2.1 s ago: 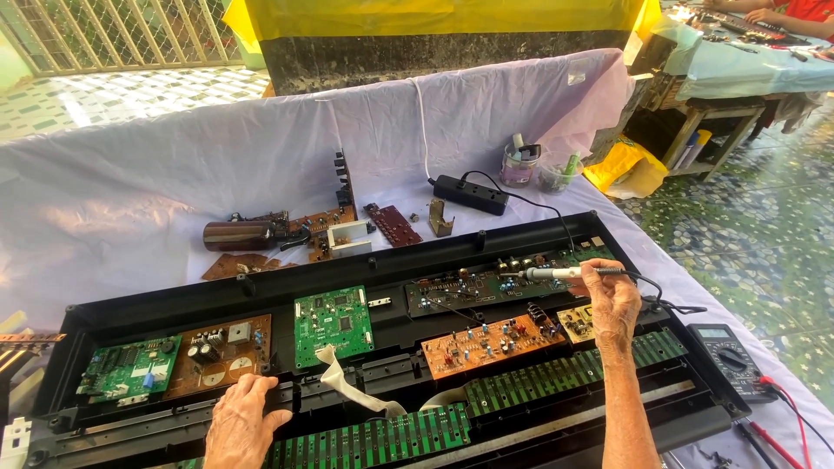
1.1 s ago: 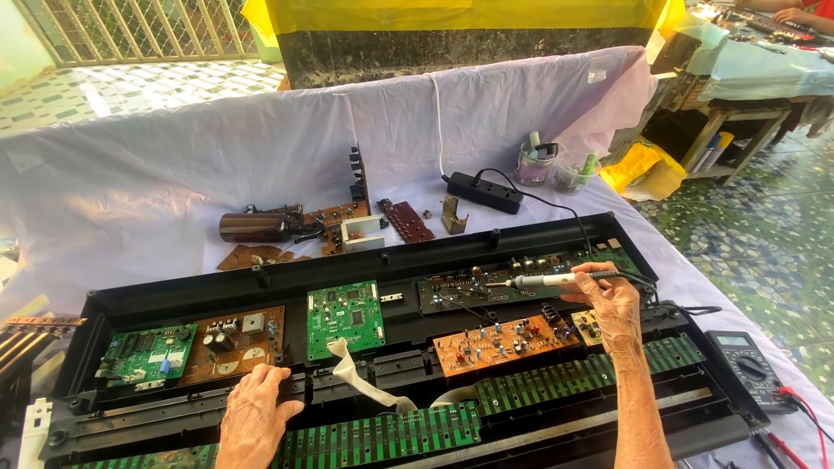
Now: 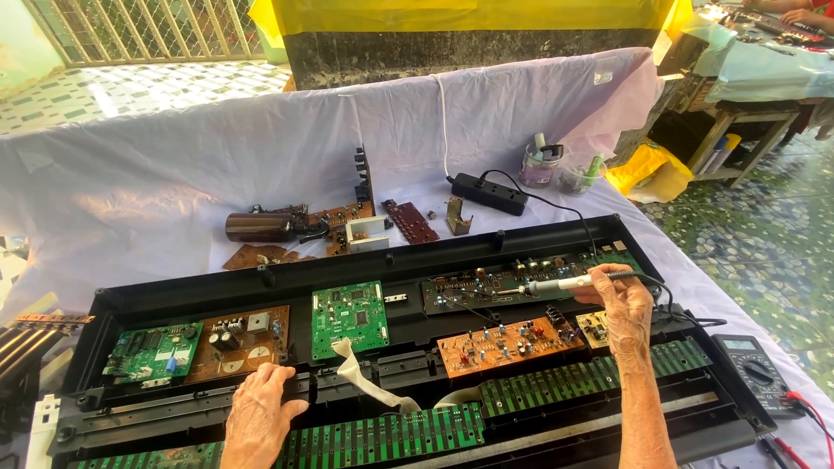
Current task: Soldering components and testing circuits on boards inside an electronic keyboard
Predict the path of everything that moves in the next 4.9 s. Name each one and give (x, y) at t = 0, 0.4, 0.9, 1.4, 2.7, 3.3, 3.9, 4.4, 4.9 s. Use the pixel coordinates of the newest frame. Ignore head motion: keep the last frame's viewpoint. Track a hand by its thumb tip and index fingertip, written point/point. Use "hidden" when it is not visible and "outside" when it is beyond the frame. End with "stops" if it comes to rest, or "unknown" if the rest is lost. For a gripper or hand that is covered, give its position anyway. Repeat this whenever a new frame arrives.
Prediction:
white and gray soldering iron: (563, 284) (563, 285) (566, 287) (565, 286) (565, 286) (564, 286) (565, 287) (593, 283) (597, 285)
right hand: (595, 273)/(593, 274) (596, 273)/(594, 273) (597, 273)/(594, 273) (596, 273)/(594, 274) (597, 273)/(594, 274) (597, 272)/(595, 273) (596, 273)/(595, 273) (635, 269)/(631, 272) (638, 270)/(633, 272)

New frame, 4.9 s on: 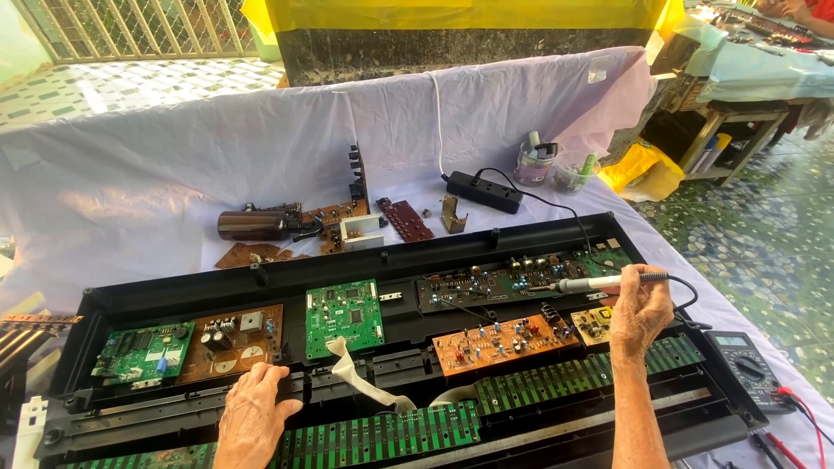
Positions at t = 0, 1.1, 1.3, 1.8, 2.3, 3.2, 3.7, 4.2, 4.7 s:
white and gray soldering iron: (593, 283) (623, 279) (625, 278) (646, 278) (643, 279) (643, 281) (642, 280) (679, 284) (681, 288)
right hand: (633, 268)/(628, 270) (651, 271)/(651, 273) (656, 272)/(657, 273) (677, 277)/(675, 279) (667, 273)/(666, 276) (668, 272)/(668, 277) (668, 273)/(667, 276) (713, 280)/(712, 282) (729, 284)/(726, 281)

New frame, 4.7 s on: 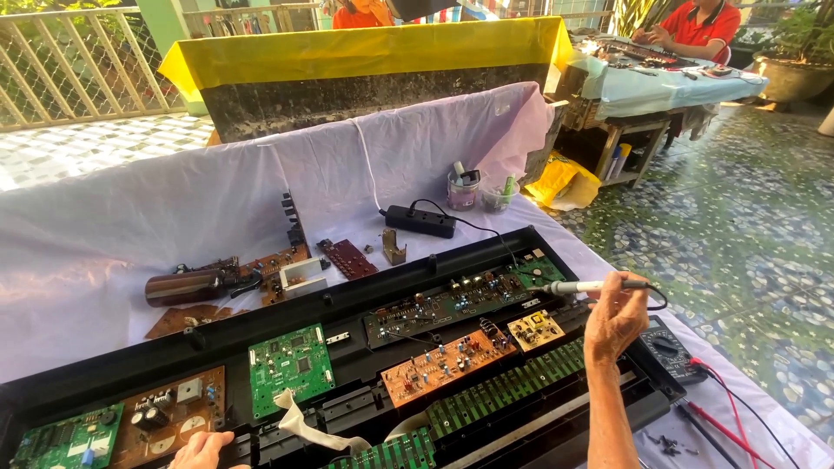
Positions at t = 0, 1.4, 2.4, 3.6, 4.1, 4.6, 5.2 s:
white and gray soldering iron: (585, 287) (586, 293) (713, 203) (620, 301) (620, 299) (606, 293) (608, 294)
right hand: (619, 277)/(618, 275) (583, 268)/(606, 264) (760, 187)/(751, 195) (652, 274)/(648, 281) (653, 273)/(649, 280) (633, 266)/(631, 268) (636, 267)/(634, 272)

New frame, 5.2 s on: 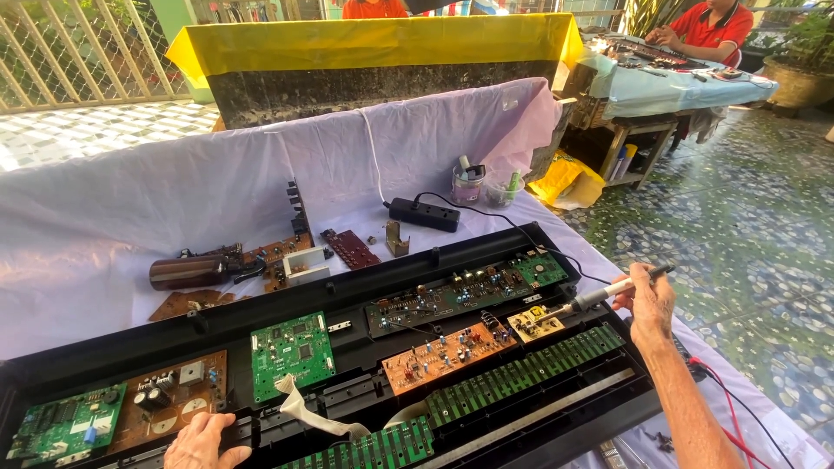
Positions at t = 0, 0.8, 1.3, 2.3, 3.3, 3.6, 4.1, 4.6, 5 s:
white and gray soldering iron: (607, 290) (600, 284) (599, 290) (554, 306) (545, 299) (539, 302) (534, 302) (525, 301) (514, 303)
right hand: (636, 265)/(634, 270) (632, 260)/(631, 263) (634, 266)/(627, 270) (583, 272)/(581, 276) (576, 272)/(576, 274) (568, 270)/(567, 273) (565, 270)/(565, 273) (554, 270)/(553, 272) (541, 271)/(539, 276)

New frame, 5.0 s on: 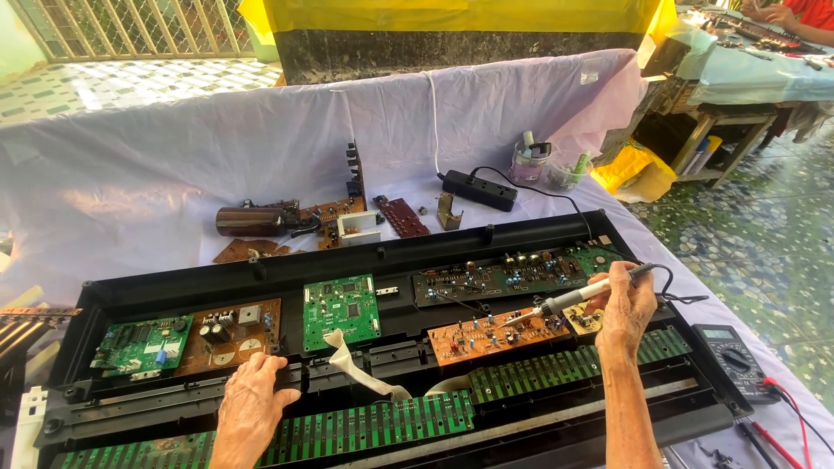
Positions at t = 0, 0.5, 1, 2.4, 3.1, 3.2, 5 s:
white and gray soldering iron: (582, 293) (572, 293) (568, 294) (555, 297) (555, 296) (556, 296) (694, 308)
right hand: (620, 263)/(615, 268) (608, 263)/(604, 269) (604, 264)/(602, 268) (587, 264)/(587, 266) (588, 264)/(588, 266) (588, 264)/(588, 265) (759, 291)/(764, 285)

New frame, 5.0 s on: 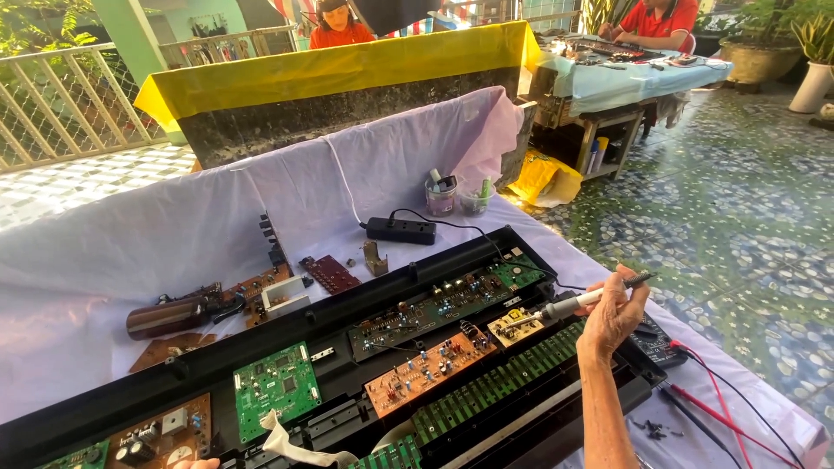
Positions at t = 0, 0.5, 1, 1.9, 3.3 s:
white and gray soldering iron: (579, 301) (582, 294) (549, 287) (534, 287) (517, 295)
right hand: (619, 275)/(622, 269) (628, 280)/(626, 278) (578, 280)/(566, 282) (564, 279)/(553, 282) (549, 278)/(538, 282)

